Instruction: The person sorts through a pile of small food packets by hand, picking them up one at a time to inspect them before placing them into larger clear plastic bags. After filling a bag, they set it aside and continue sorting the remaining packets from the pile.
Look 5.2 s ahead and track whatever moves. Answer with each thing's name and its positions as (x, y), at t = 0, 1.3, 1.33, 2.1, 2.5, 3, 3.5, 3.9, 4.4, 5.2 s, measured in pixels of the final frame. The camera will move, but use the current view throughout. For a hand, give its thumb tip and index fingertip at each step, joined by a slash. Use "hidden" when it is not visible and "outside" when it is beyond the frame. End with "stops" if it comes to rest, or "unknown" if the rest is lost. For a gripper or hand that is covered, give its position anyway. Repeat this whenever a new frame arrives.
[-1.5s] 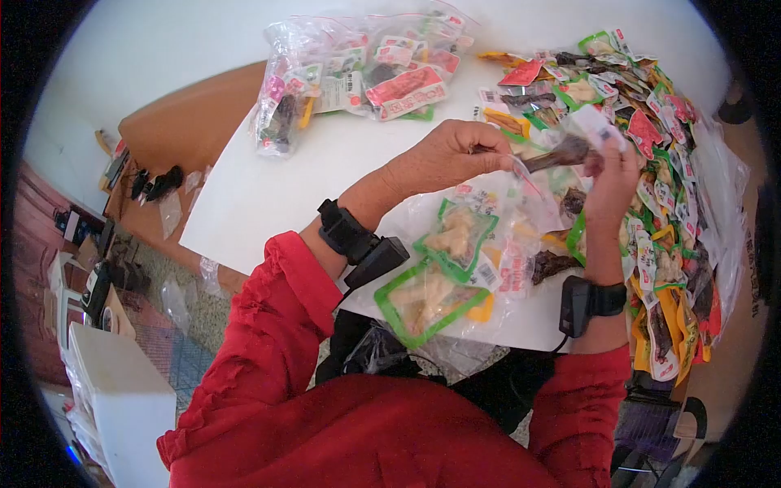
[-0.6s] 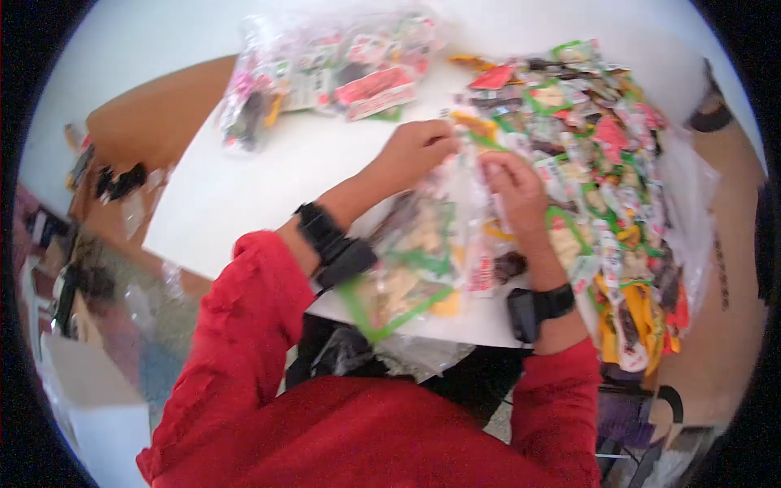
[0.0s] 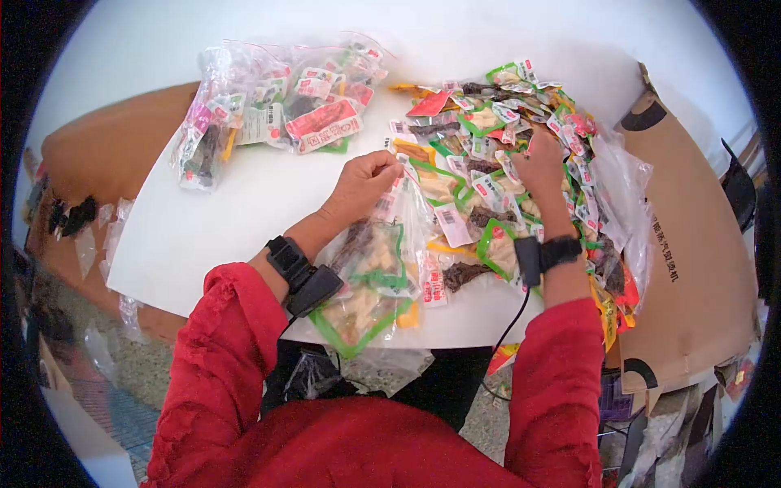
clear zip bag of assorted snacks: (372, 268) (378, 277) (377, 275) (374, 284) (382, 289) stops
red and white snack packet: hidden (446, 150) (433, 157) (438, 173) (448, 172) (447, 183) (432, 198) stops
left hand: (399, 171)/(399, 179) (409, 163)/(418, 168) (406, 160)/(416, 166) (420, 191)/(424, 188) (425, 203)/(426, 206) (422, 197)/(425, 204) (418, 184)/(423, 193) (416, 186)/(416, 197) (415, 183)/(418, 191) (409, 179)/(417, 188)
right hand: (519, 154)/(532, 131) (486, 158)/(467, 152) (478, 161)/(459, 155) (482, 166)/(476, 159) (466, 176)/(458, 166) (467, 176)/(449, 168) (448, 186)/(436, 173) (449, 189)/(436, 171) stops

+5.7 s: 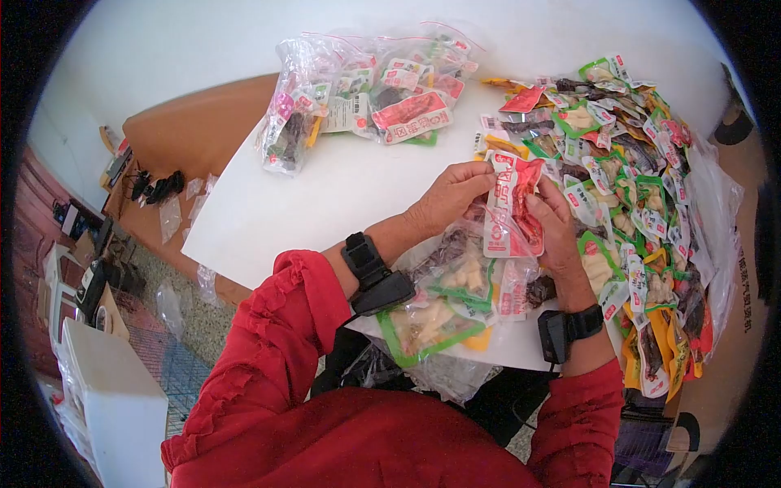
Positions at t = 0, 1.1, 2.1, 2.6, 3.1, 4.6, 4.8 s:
red and white snack packet: (514, 205) (508, 210) (529, 191) (536, 187) stops
left hand: (495, 177)/(500, 191) (507, 198)/(517, 184) (508, 211)/(518, 207) (504, 214)/(518, 206) (505, 215)/(517, 210) (484, 200)/(515, 196) (484, 197)/(513, 193)
right hand: (532, 196)/(524, 171) (528, 196)/(519, 177) (555, 184)/(544, 167) (561, 183)/(555, 166) (560, 182)/(552, 168) (561, 179)/(540, 165) (562, 178)/(539, 165)

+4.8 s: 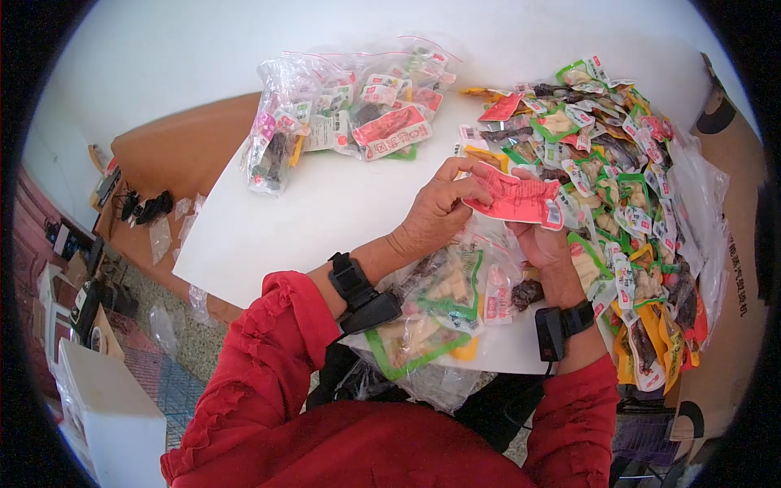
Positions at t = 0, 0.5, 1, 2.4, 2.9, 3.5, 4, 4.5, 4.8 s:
dark meat snack packet with white label: (427, 268) (427, 268) (416, 282) hidden hidden hidden hidden hidden hidden
clear zip bag of assorted snacks: (437, 305) (435, 304) (428, 298) (315, 116) (322, 126) stops
red and white snack packet: (515, 198) (510, 190) (476, 230) (323, 151) (333, 162) stops
empty clear zip bag: hidden hidden hidden hidden hidden (708, 203) (708, 203) (702, 173) (717, 171)
left hand: (463, 208)/(491, 202) (481, 200)/(481, 195) (464, 212)/(464, 204) (319, 29)/(316, 21) (445, 206)/(457, 186) (480, 207)/(489, 220) (481, 210)/(492, 228) (485, 218)/(495, 236) (485, 220)/(495, 238)
right hand: (540, 184)/(517, 173) (527, 194)/(516, 185) (499, 211)/(485, 198) (514, 197)/(501, 201) (504, 207)/(492, 212) (514, 200)/(505, 204) (624, 158)/(623, 153) (708, 200)/(709, 203) (752, 167)/(745, 161)

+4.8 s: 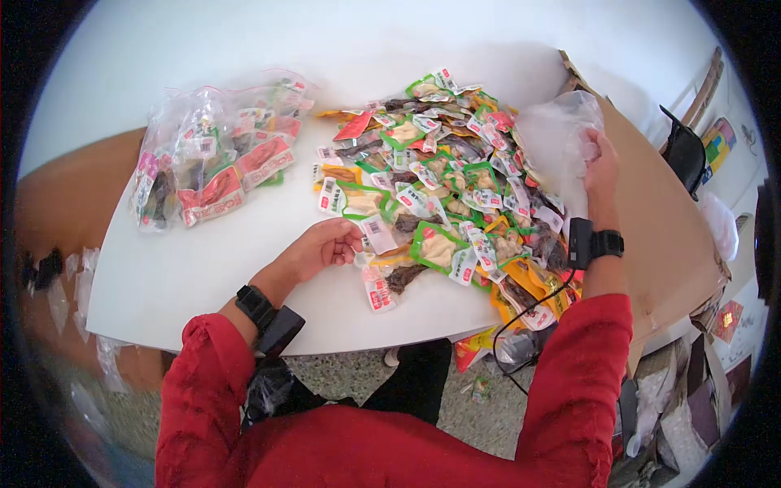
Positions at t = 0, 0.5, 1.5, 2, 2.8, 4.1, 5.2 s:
empty clear zip bag: (559, 144) (363, 244) (337, 304) (313, 322) (317, 345) (331, 300) (325, 285)
green-edged packet of pale food: (444, 251) (444, 251) (444, 251) (444, 251) (444, 251) (419, 201) (337, 197)
left hand: (346, 222)/(357, 236) (315, 186)/(359, 208) (306, 267)/(328, 254) (333, 230)/(346, 214) (342, 275)/(343, 272) (361, 228)/(362, 223) (326, 195)/(331, 192)
right hand: (597, 133)/(589, 130) (375, 325)/(365, 309) (393, 243)/(396, 234) (379, 239)/(390, 237) (369, 258)/(372, 254) (434, 196)/(427, 190) (354, 206)/(346, 199)

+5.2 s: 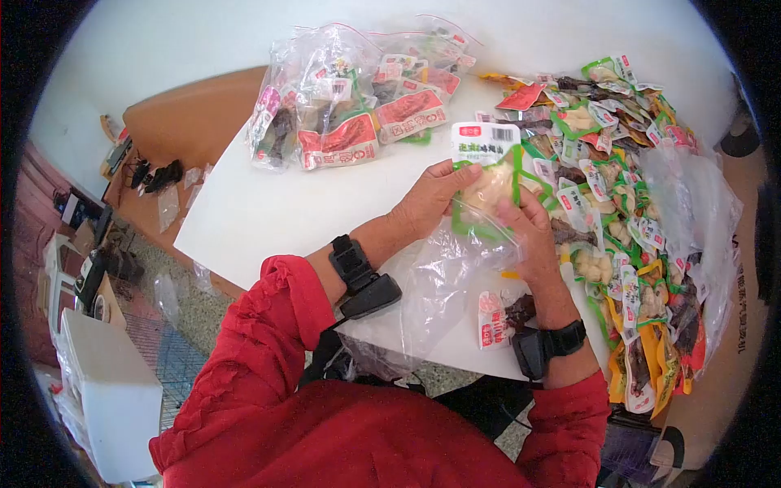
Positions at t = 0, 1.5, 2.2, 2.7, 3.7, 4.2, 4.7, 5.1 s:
green-edged packet of pale food: (487, 179) (488, 222) (488, 227) (490, 227) (489, 225) (490, 223) (501, 217) (493, 193)
left hand: (474, 173)/(481, 171) (484, 202)/(499, 199) (490, 212)/(501, 201) (490, 213)/(501, 204) (484, 204)/(494, 207) (481, 197)/(482, 210) (498, 224)/(512, 211) (488, 204)/(497, 190)
right hand: (505, 197)/(498, 184) (528, 193)/(520, 198) (511, 197)/(510, 182) (525, 192)/(515, 181) (525, 195)/(516, 179) (531, 192)/(520, 177) (544, 186)/(535, 174) (527, 190)/(521, 187)

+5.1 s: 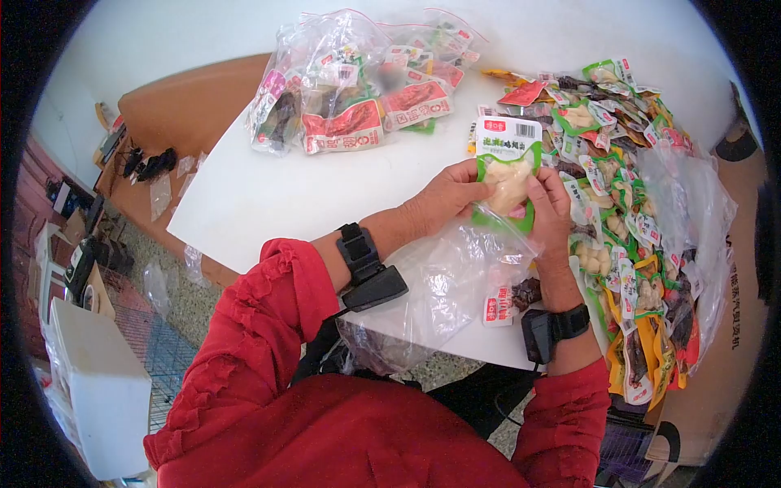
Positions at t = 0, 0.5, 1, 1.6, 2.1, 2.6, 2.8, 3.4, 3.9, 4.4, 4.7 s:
green-edged packet of pale food: (506, 174) (519, 166) (520, 163) (516, 165) (517, 164) (507, 154) (530, 160) (527, 171) (522, 174) stops
left hand: (495, 191)/(502, 178) (500, 195)/(505, 187) (500, 206)/(513, 197) (502, 208)/(509, 198) (500, 205)/(507, 197) (500, 196)/(498, 158) (502, 214)/(508, 161) (489, 175)/(493, 177) (499, 191)/(499, 183) stops
right hand: (532, 179)/(525, 176) (538, 177)/(535, 172) (542, 176)/(539, 171) (536, 178)/(534, 174) (535, 178)/(532, 173) (513, 183)/(513, 158) (521, 183)/(516, 171) (542, 174)/(526, 168) (533, 180)/(529, 164) stops

